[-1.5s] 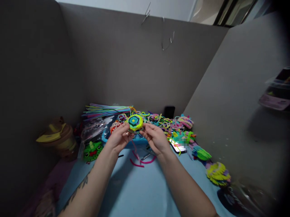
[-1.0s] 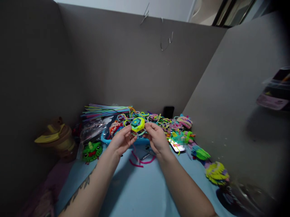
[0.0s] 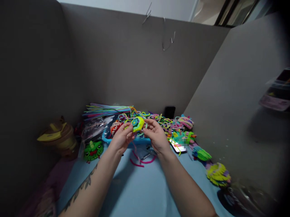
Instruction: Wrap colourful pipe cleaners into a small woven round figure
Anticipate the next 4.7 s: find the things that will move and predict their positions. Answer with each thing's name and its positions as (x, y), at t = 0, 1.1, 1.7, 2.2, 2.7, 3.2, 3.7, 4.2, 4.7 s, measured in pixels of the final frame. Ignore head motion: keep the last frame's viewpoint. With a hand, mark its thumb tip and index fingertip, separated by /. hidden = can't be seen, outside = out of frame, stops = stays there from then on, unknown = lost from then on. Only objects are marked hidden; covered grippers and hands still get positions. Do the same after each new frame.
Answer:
yellow and teal woven round figure: (138, 124) (138, 126) (138, 125) (135, 125) (135, 142) (131, 168) (132, 170) (126, 162) (125, 162)
left hand: (135, 125)/(132, 124) (136, 125)/(132, 123) (140, 129)/(133, 121) (141, 130)/(134, 118) (135, 150)/(137, 133) (128, 175)/(133, 157) (133, 175)/(134, 160) (128, 167)/(125, 151) (125, 166)/(124, 151)
right hand: (142, 129)/(144, 121) (140, 132)/(144, 120) (140, 133)/(143, 121) (139, 131)/(139, 132) (149, 148)/(148, 145) (137, 167)/(135, 165) (140, 168)/(139, 169) (160, 125)/(159, 122) (157, 104)/(157, 107)

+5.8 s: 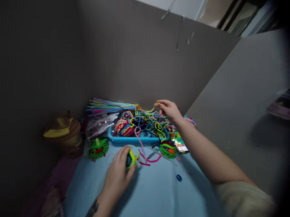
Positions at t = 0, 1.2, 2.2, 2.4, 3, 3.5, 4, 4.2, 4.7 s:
yellow and teal woven round figure: (131, 159) (139, 169) stops
pale yellow pipe cleaner: (152, 109) (135, 157) (150, 155) (151, 155) (147, 150) (160, 166) (157, 158) (153, 158) (155, 156)
left hand: (132, 164)/(130, 148) (128, 157)/(123, 165) (123, 160)/(124, 163) (123, 160)/(124, 163) (117, 155)/(118, 157) (135, 165)/(136, 168) (137, 166)/(137, 159) (141, 174)/(140, 161) (141, 179)/(140, 158)
right hand: (157, 103)/(155, 102) (157, 161)/(145, 157) (171, 149)/(179, 155) (174, 150)/(182, 158) (177, 148)/(175, 149) (182, 149)/(176, 139) (149, 162)/(142, 161) (147, 158)/(142, 153) (141, 152)/(139, 151)

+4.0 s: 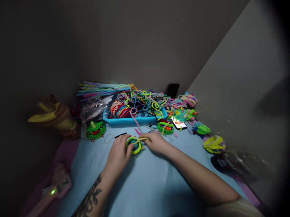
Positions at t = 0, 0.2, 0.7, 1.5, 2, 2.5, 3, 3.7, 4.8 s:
yellow and teal woven round figure: (135, 145) (136, 146) (136, 147) (131, 141) (135, 145) (136, 144) (139, 145) (142, 150) (143, 152)
pale yellow pipe cleaner: (153, 136) (149, 136) (151, 135) (155, 137) (161, 138) (162, 140) (163, 138) (160, 136) (160, 135)
left hand: (132, 144)/(132, 138) (137, 150)/(136, 139) (137, 154)/(135, 137) (134, 141)/(129, 135) (139, 149)/(132, 137) (140, 149)/(133, 137) (142, 151)/(135, 138) (140, 149)/(142, 149) (143, 150)/(144, 151)
right hand: (145, 140)/(138, 139) (143, 137)/(139, 132) (138, 132)/(136, 131) (156, 139)/(151, 137) (150, 143)/(147, 140) (148, 145)/(147, 144) (147, 145)/(147, 146) (148, 147)/(146, 148) (149, 147)/(148, 150)

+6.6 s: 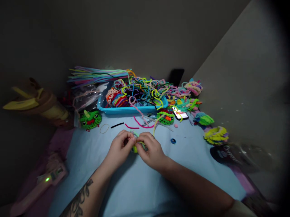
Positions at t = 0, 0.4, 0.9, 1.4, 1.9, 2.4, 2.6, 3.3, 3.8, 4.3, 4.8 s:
yellow and teal woven round figure: (136, 145) (136, 144) (137, 145) (137, 145) (139, 146) (141, 148) (141, 148) (136, 137) (133, 138) (139, 132) (133, 129)
pale yellow pipe cleaner: (155, 128) (154, 127) (154, 126) (152, 130) (154, 127) (156, 129) (157, 128) (155, 126) (153, 127) (150, 124) (150, 125)
left hand: (136, 138)/(134, 143) (136, 138)/(134, 142) (135, 138)/(134, 142) (136, 137)/(134, 142) (136, 139)/(136, 144) (139, 143)/(141, 140) (139, 142)/(141, 142) (145, 145)/(130, 124) (138, 144)/(133, 126) (135, 137)/(128, 124) (135, 136)/(126, 121)
right hand: (139, 143)/(136, 143) (136, 144)/(136, 142) (139, 144)/(136, 141) (138, 144)/(138, 143) (143, 141)/(141, 144) (146, 139)/(145, 143) (146, 140)/(144, 144) (149, 134)/(148, 136) (145, 139)/(144, 142) (145, 139)/(143, 141) (142, 139)/(140, 139)

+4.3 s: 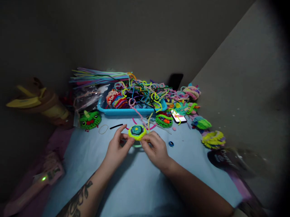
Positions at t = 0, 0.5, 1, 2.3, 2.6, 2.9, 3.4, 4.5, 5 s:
yellow and teal woven round figure: (137, 133) (132, 131) (134, 132) (139, 133) (139, 133) (136, 141) (137, 144) (136, 139) (136, 138)
pale yellow pipe cleaner: (149, 125) (148, 127) (151, 128) (150, 126) (150, 126) (149, 128) (147, 126) (130, 127) (121, 123)
left hand: (133, 138)/(127, 125) (134, 137)/(125, 122) (136, 139)/(126, 123) (132, 141)/(133, 133) (136, 143)/(135, 132) (138, 150)/(136, 142) (139, 150)/(138, 143) (138, 142)/(136, 144) (130, 135)/(128, 136)
right hand: (143, 140)/(141, 143) (141, 141)/(138, 141) (141, 140)/(142, 143) (146, 134)/(145, 139) (146, 135)/(145, 139) (141, 143)/(140, 145) (141, 145)/(140, 145) (138, 143)/(139, 145) (139, 143)/(138, 143)

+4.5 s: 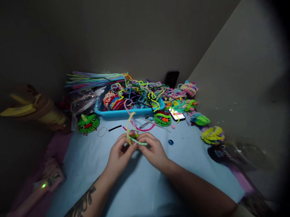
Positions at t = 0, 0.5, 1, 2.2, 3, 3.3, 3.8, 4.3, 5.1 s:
yellow and teal woven round figure: (135, 140) (134, 139) (140, 133) (134, 139) (135, 140) (134, 141) (137, 137) (142, 133) (138, 135)
pale yellow pipe cleaner: (128, 128) (119, 125) (107, 137) (130, 159) (115, 137) (115, 139) (151, 155) (151, 147) (132, 160)
left hand: (137, 143)/(135, 146) (128, 136)/(127, 138) (84, 123)/(86, 126) (132, 142)/(132, 144) (133, 145)/(138, 141) (133, 145)/(136, 145) (171, 201)/(167, 203) (160, 188)/(168, 186) (135, 138)/(138, 136)
right hand: (137, 144)/(138, 146) (138, 143)/(137, 144) (142, 138)/(141, 138) (136, 145)/(136, 145) (138, 143)/(134, 143) (138, 146)/(134, 148) (139, 141)/(137, 141) (143, 134)/(142, 135) (141, 138)/(138, 139)

